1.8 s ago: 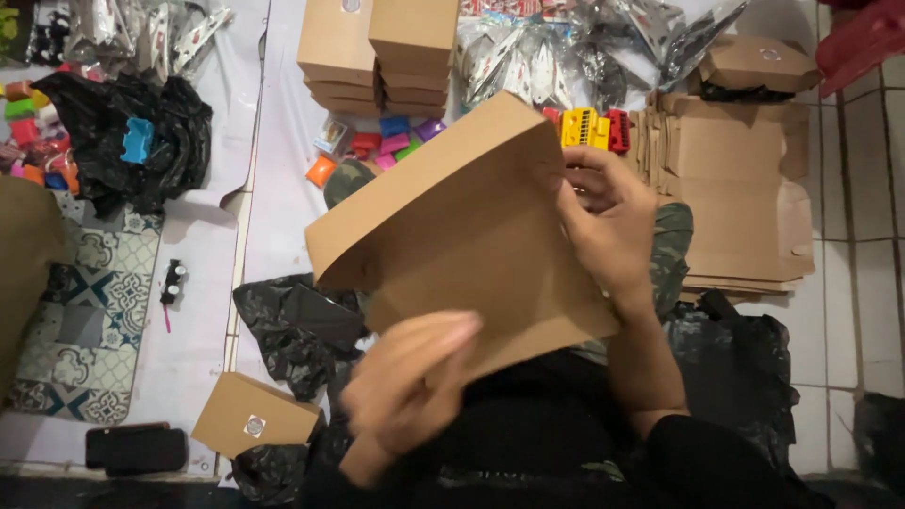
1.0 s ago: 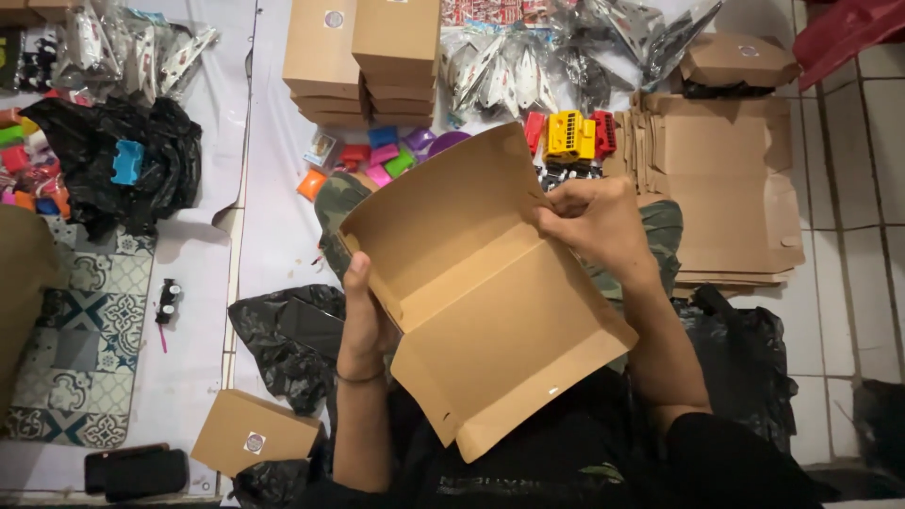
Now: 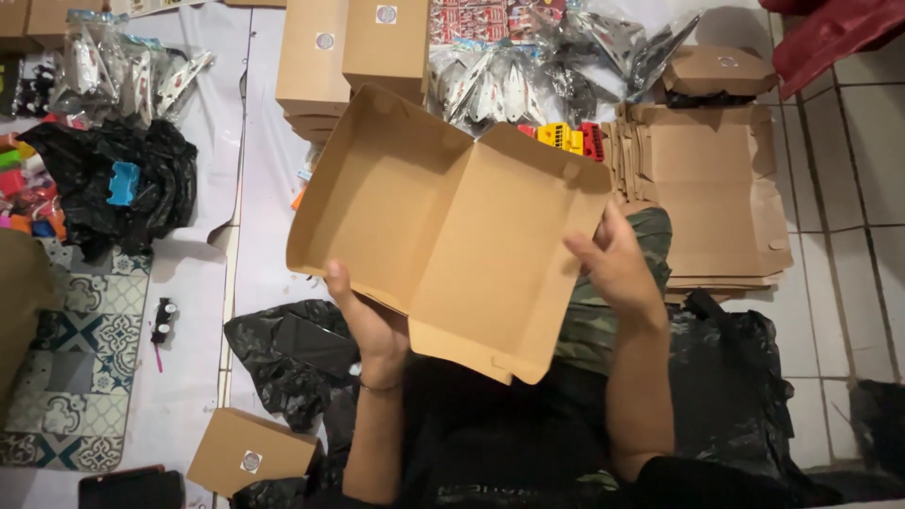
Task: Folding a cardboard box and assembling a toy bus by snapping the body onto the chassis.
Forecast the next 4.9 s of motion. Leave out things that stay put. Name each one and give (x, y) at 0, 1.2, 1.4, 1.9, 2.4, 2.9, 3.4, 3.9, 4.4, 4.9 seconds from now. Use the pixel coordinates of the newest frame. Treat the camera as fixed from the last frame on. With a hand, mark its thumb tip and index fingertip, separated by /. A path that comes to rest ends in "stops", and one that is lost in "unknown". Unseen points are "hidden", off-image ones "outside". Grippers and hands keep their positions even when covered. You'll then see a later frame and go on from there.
brown cardboard clamshell box: (445, 233) (516, 264) (521, 230) (507, 225) (520, 242) (503, 229) (504, 234) (491, 236) (495, 242) (510, 270)
left hand: (325, 266)/(347, 234) (494, 221)/(511, 197) (487, 217)/(483, 183) (499, 252)/(506, 231) (494, 230)/(491, 204) (504, 245)/(516, 235) (507, 272)/(516, 256) (513, 278)/(522, 263) stops
right hand: (568, 236)/(582, 187) (573, 193)/(570, 141) (538, 236)/(585, 200) (559, 232)/(551, 215) (548, 242)/(544, 236) (535, 246)/(535, 248) (534, 260)/(533, 260) (530, 271)/(531, 273) (527, 277)/(526, 278) (521, 279)/(523, 272)

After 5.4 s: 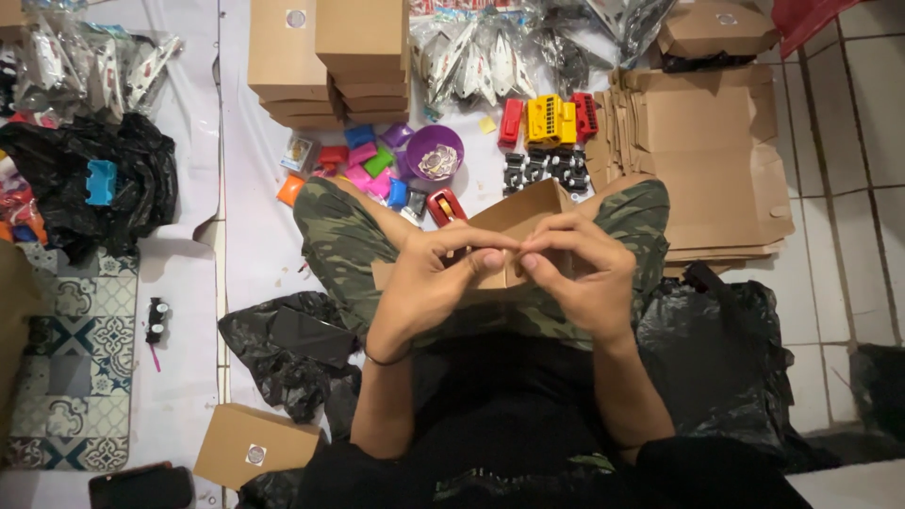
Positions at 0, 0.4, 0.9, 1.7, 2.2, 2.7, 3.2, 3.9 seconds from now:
brown cardboard clamshell box: (502, 247) (501, 248) (495, 268) (518, 262) (502, 242) (477, 214) (463, 229) (476, 256)
left hand: (508, 263)/(514, 246) (509, 260)/(513, 244) (509, 260)/(509, 249) (420, 261)/(434, 211) (481, 246)/(473, 204) (492, 224)/(486, 184) (500, 234)/(484, 197) (515, 248)/(497, 218)
right hand: (514, 256)/(520, 249) (513, 262)/(530, 232) (518, 263)/(520, 235) (614, 186)/(628, 184) (582, 203)/(611, 173) (529, 218)/(526, 207) (521, 225)/(511, 209) (516, 228)/(523, 226)

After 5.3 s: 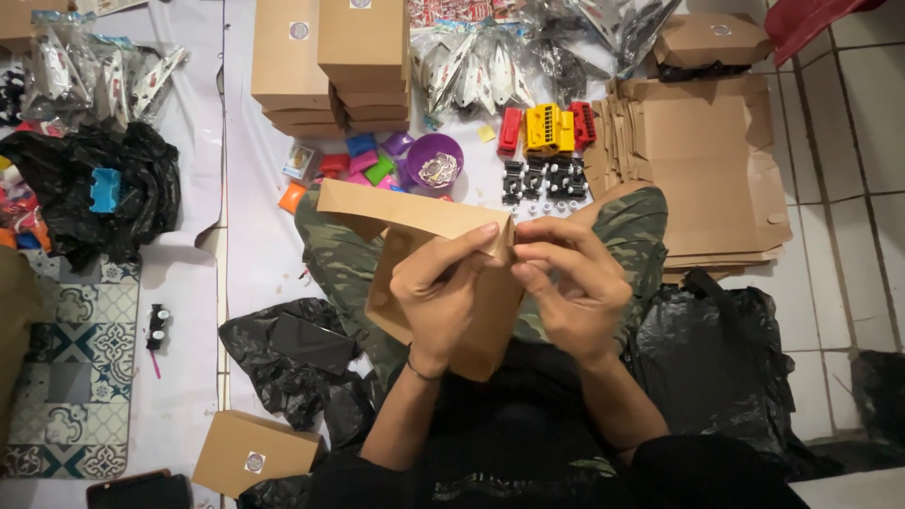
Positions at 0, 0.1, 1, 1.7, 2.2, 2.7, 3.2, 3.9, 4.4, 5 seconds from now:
brown cardboard clamshell box: (445, 269) (446, 275) (443, 203) (478, 226) (479, 226) (472, 239) (463, 243) (508, 204) (475, 224) (415, 244)
left hand: (505, 254)/(491, 232) (499, 251)/(488, 233) (493, 246)/(501, 225) (513, 242)/(504, 219) (512, 234)/(508, 214) (506, 237)/(502, 218) (496, 237)/(502, 242) (340, 277)/(434, 237) (362, 293)/(402, 242) (311, 353)/(349, 255)
right hand: (510, 260)/(517, 251) (503, 266)/(511, 254) (505, 236)/(506, 212) (507, 227)/(513, 217) (514, 220)/(517, 212) (511, 229)/(515, 225) (509, 238)/(511, 238) (700, 227)/(675, 216) (659, 204)/(637, 191) (516, 215)/(511, 189)

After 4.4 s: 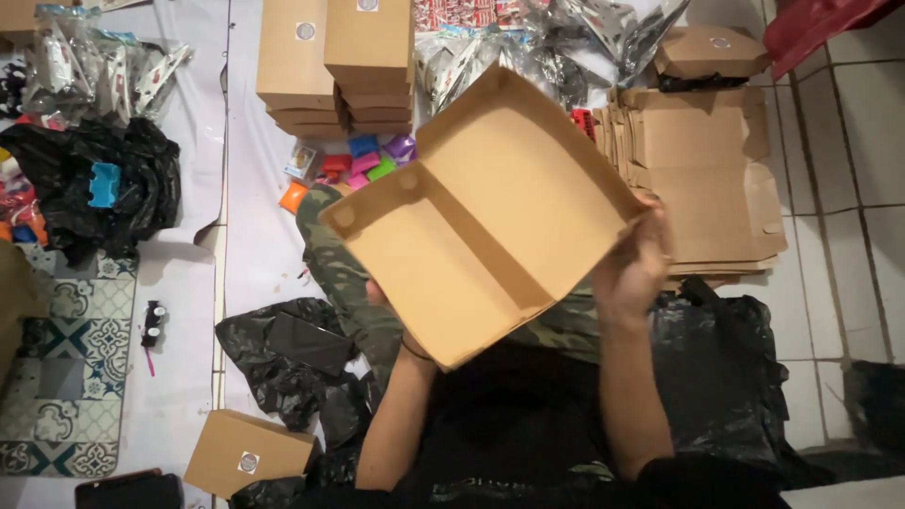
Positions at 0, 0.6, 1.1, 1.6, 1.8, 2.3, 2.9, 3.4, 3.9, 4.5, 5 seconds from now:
brown cardboard clamshell box: (481, 226) (420, 244) (377, 279) (364, 289) stops
black toy bus chassis: (568, 173) (568, 173) (568, 173) (568, 173) (568, 173) (566, 158) (541, 132) (464, 249) (456, 245) (447, 244) (432, 253)
left hand: (365, 291)/(407, 241) (312, 350)/(352, 252) (286, 319)/(296, 272) (327, 317)/(302, 295) (322, 310)/(299, 292) (277, 297)/(246, 295) (440, 276)/(414, 252) (468, 257)/(459, 243) (472, 257)/(452, 236) (458, 256)/(441, 235) (436, 254)/(431, 237)
right hand: (664, 213)/(643, 200) (521, 219)/(516, 193) (435, 206)/(441, 182) (461, 191)/(446, 207) (528, 186)/(533, 179) (557, 185)/(572, 181) (550, 189)/(550, 182) (504, 226)/(506, 218) (515, 216)/(511, 203) (502, 217)/(516, 203) (499, 201)/(513, 185)

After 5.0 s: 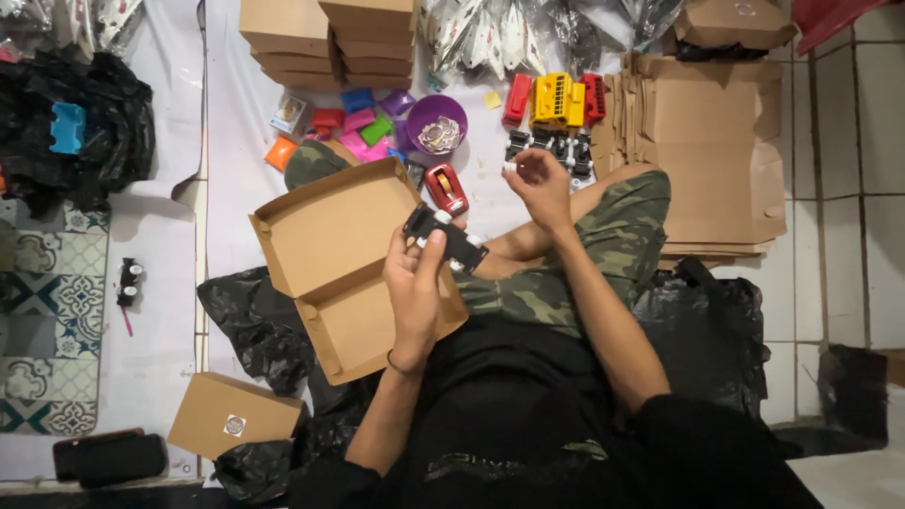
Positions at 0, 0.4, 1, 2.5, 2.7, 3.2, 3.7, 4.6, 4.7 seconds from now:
black toy bus chassis: (445, 239) (444, 240) (466, 237) (479, 239) (479, 235) (483, 237) (478, 242) (516, 229) (520, 239)
small white toy wheel: (509, 168) (526, 220) (534, 237) (536, 240) (529, 242) (533, 239) (527, 246) (560, 215) (564, 223)
left hand: (438, 231)/(433, 212) (456, 232)/(438, 217) (518, 245)/(471, 209) (509, 253)/(481, 216) (519, 258)/(480, 220) (538, 257)/(486, 221) (533, 253)/(487, 222) (538, 262)/(504, 219) (537, 272)/(500, 213)
right hand: (503, 175)/(518, 157) (531, 221)/(526, 202) (519, 249)/(541, 205) (529, 238)/(528, 218) (527, 242)/(524, 221) (538, 237)/(534, 225) (527, 242)/(526, 230) (557, 218)/(552, 202) (557, 223)/(552, 211)

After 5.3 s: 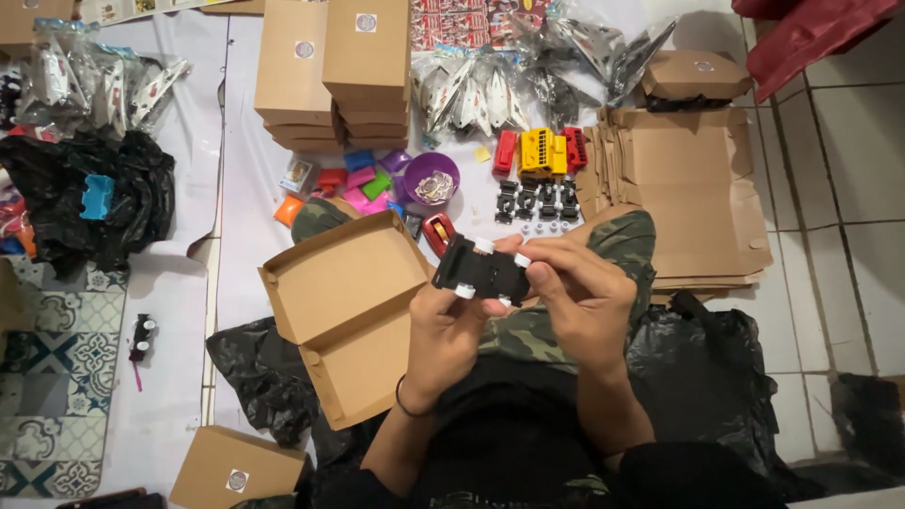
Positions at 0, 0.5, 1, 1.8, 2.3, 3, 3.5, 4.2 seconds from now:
black toy bus chassis: (482, 271) (481, 265) (479, 255) (470, 259) (470, 258) (458, 247) (443, 246) (481, 235)
left hand: (523, 293)/(514, 282) (520, 285)/(519, 265) (498, 269)/(495, 220) (506, 278)/(474, 220) (514, 283)/(480, 221) (482, 262)/(466, 204) (470, 250)/(462, 213) (498, 269)/(493, 243)
right hand: (526, 262)/(519, 252) (524, 260)/(517, 253) (529, 263)/(529, 247) (520, 267)/(518, 256) (517, 271)/(518, 273) (505, 264)/(507, 240) (535, 241)/(517, 216) (517, 271)/(532, 244)

